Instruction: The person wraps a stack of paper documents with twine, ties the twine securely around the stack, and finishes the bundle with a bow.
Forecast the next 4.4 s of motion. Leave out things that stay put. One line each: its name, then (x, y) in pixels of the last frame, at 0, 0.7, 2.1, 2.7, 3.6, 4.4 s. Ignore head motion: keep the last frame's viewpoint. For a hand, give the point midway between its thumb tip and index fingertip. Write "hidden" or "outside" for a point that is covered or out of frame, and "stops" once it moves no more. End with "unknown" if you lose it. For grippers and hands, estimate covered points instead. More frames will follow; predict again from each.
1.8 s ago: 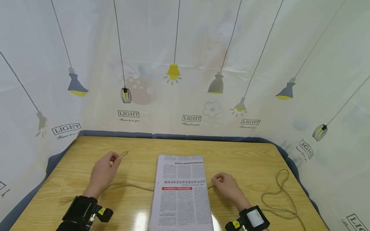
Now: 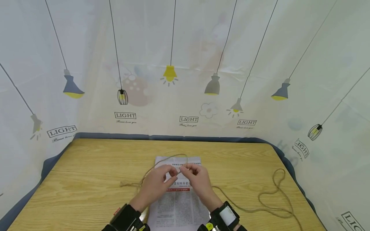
long jute twine: (179, 169) (182, 174) (188, 178) (189, 181) (193, 182) (193, 183)
left hand: (178, 173) (163, 171) (155, 173) (157, 179) stops
right hand: (182, 165) (206, 152) (265, 139) (270, 158) (230, 177) (230, 181)

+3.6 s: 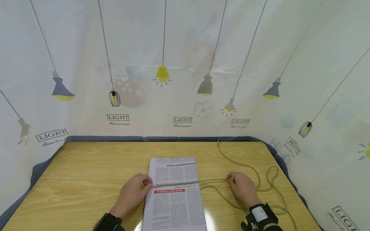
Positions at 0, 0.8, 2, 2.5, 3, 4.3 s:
long jute twine: (188, 183) (188, 183) (191, 184) (199, 183) stops
left hand: (154, 181) (153, 180) (171, 173) (197, 176) (195, 175) (185, 171)
right hand: (224, 176) (225, 180) (215, 182) (199, 175) (216, 174) (226, 162)

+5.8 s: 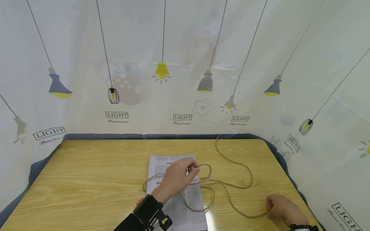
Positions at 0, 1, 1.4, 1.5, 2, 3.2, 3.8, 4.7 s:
long jute twine: (204, 181) (206, 182) (210, 184) (213, 184) (200, 184) (187, 187) (178, 195) (178, 193)
left hand: (199, 167) (200, 179) (207, 184) (209, 186) (182, 172) (165, 174) (166, 174) (171, 181)
right hand: (263, 207) (240, 156) (236, 154) (234, 152) (220, 146) (181, 167) (171, 180) (174, 174)

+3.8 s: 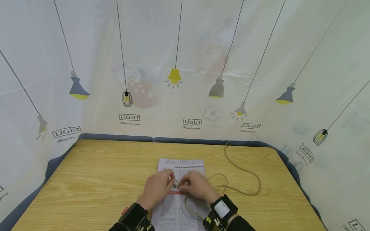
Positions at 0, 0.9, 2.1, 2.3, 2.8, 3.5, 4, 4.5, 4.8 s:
long jute twine: (186, 199) (186, 197) (193, 187) (192, 187) (190, 186) (188, 187) (188, 187) (182, 187) (179, 188)
left hand: (175, 177) (179, 185) (164, 185) (149, 183) (106, 181) (135, 180) (158, 186) (145, 182) (120, 181)
right hand: (180, 184) (182, 177) (233, 186) (235, 186) (243, 187) (233, 182) (207, 186) (211, 183) (213, 183)

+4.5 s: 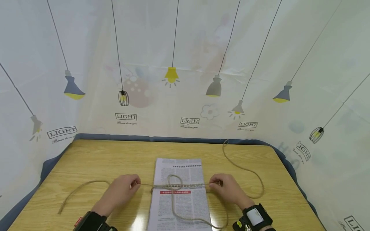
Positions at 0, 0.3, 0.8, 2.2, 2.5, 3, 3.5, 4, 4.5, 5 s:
stack of folded newspapers: (180, 194) (180, 194) (180, 194) (180, 194) (180, 194) (180, 194) (191, 192) stops
long jute twine: (180, 186) (177, 187) (179, 185) (183, 187) (183, 187) (185, 188) (188, 184) (189, 188) (190, 180) (190, 186)
left hand: (143, 182) (117, 182) (149, 188) (108, 174) (134, 176) (158, 184) (134, 173) (130, 178) (126, 172) (135, 171)
right hand: (209, 182) (211, 182) (204, 184) (217, 180) (217, 182) (215, 182) (218, 179) (221, 186) (227, 184) (219, 187)

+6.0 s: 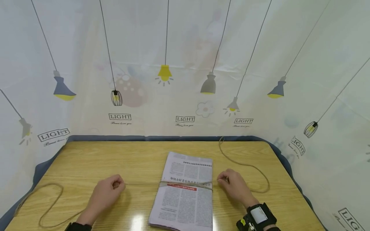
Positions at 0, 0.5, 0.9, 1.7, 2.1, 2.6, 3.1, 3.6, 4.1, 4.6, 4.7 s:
stack of folded newspapers: (186, 189) (185, 189) (185, 189) (180, 185) stops
long jute twine: (186, 184) (186, 184) (185, 184) (184, 176) (183, 172) (185, 174) (182, 175) (182, 178) (182, 182) stops
left hand: (128, 182) (134, 218) (152, 226) (147, 202) (145, 185) (147, 168) (145, 171) (136, 175) (135, 177) (137, 177) (139, 177)
right hand: (217, 177) (207, 164) (205, 163) (210, 163) (212, 169) (215, 190) (211, 184) (210, 179) (212, 179) stops

